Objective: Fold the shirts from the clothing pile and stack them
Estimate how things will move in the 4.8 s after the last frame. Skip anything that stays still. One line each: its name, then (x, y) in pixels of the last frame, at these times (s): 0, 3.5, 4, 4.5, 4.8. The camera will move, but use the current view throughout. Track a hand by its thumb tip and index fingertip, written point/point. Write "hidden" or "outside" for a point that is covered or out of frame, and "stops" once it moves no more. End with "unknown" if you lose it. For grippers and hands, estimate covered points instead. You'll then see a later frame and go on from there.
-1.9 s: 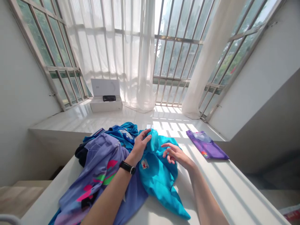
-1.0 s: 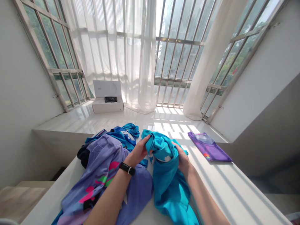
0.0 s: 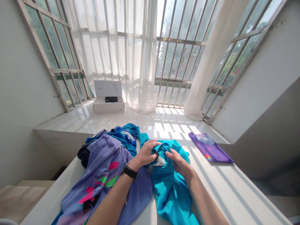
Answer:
turquoise T-shirt with white lettering: (171, 178) (167, 159) (169, 167) (167, 180) (168, 181)
left hand: (156, 154)/(163, 144) (159, 154)/(152, 147) (161, 158)/(156, 158) (152, 137)/(152, 136) (154, 143)/(154, 140)
right hand: (165, 152)/(161, 151) (170, 147)/(172, 149) (173, 150)/(173, 153) (188, 144)/(187, 148) (187, 142)/(186, 140)

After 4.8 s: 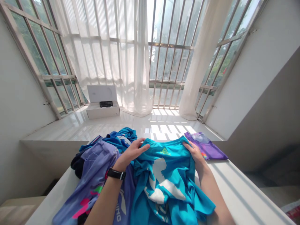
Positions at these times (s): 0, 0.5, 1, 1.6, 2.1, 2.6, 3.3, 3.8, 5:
turquoise T-shirt with white lettering: (166, 184) (165, 182) (167, 178) (165, 172) (166, 176) (169, 173) (171, 174) (174, 182) (180, 186)
left hand: (151, 146)/(151, 143) (142, 141)/(144, 134) (159, 172)/(157, 158) (157, 163)/(151, 150) (157, 162)/(151, 149) (158, 163)/(154, 152) (147, 154)/(144, 153) (148, 138)/(148, 140) (168, 175)/(161, 160)
right hand: (182, 142)/(181, 141) (179, 146)/(180, 140) (177, 150)/(178, 145) (178, 159)/(180, 161) (179, 149)/(179, 150) unknown

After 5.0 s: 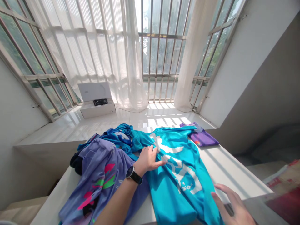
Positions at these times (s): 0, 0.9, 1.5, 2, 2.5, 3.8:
turquoise T-shirt with white lettering: (176, 172) (177, 175) (177, 165) (181, 176) hidden (173, 166)
left hand: (165, 163)/(158, 151) (170, 168)/(162, 153) (166, 176)/(162, 170) outside (176, 213)/(175, 204) (156, 145)/(154, 146)
right hand: (213, 193)/(213, 187) (216, 182)/(213, 178) (223, 217)/(224, 199) (242, 210)/(231, 199) unknown

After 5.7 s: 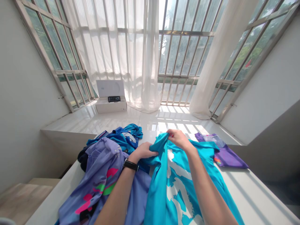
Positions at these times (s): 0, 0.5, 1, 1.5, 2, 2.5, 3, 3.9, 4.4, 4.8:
turquoise T-shirt with white lettering: (185, 186) (185, 187) (184, 184) (185, 183) (185, 182) (185, 182) (184, 180) (183, 181) (182, 181) (179, 179)
left hand: (158, 153)/(155, 152) (154, 135)/(152, 130) (160, 139)/(158, 129) (154, 131)/(157, 126) (160, 140)/(160, 134) (157, 136)/(155, 131) (160, 144)/(160, 136) (139, 125)/(141, 120) (166, 153)/(164, 144) (163, 149)/(158, 141)
right hand: (169, 138)/(166, 136) (173, 138)/(170, 137) (161, 143)/(160, 137) (162, 139)/(160, 138) (163, 141)/(159, 137) (162, 138)/(163, 141) (164, 128)/(168, 137) unknown

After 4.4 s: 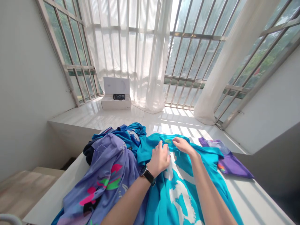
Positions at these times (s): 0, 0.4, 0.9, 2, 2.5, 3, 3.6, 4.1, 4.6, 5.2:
turquoise T-shirt with white lettering: (185, 184) (182, 182) (184, 178) (185, 200) (187, 209) (185, 207) (182, 206) (182, 206) (183, 201) (184, 198)
left hand: (169, 155)/(168, 146) (166, 151)/(162, 142) (161, 149)/(156, 143) (161, 147)/(159, 142) (163, 151)/(160, 143) (173, 160)/(169, 149) (172, 169)/(169, 154) (172, 171)/(169, 155) (171, 169)/(168, 155) (192, 151)/(188, 145)
right hand: (173, 142)/(171, 142) (173, 143)/(174, 139) (161, 143)/(161, 137) (172, 196)/(168, 182) (145, 213)/(148, 218) unknown

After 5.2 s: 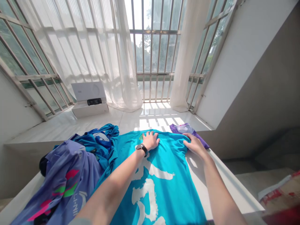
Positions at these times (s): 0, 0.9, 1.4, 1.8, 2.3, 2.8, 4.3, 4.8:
turquoise T-shirt with white lettering: (150, 181) (150, 176) (151, 172) (151, 174) (149, 170) (149, 172) (148, 181) (148, 186)
left hand: (160, 138)/(158, 134) (161, 134)/(163, 128) (163, 124)/(169, 130) (162, 140)/(161, 134) (162, 137)/(163, 133) unknown
right hand: (184, 140)/(182, 135) (189, 129)/(189, 130) (175, 135)/(172, 129) (174, 135)/(175, 133) (160, 127)/(159, 130) (163, 134)/(167, 135) outside outside

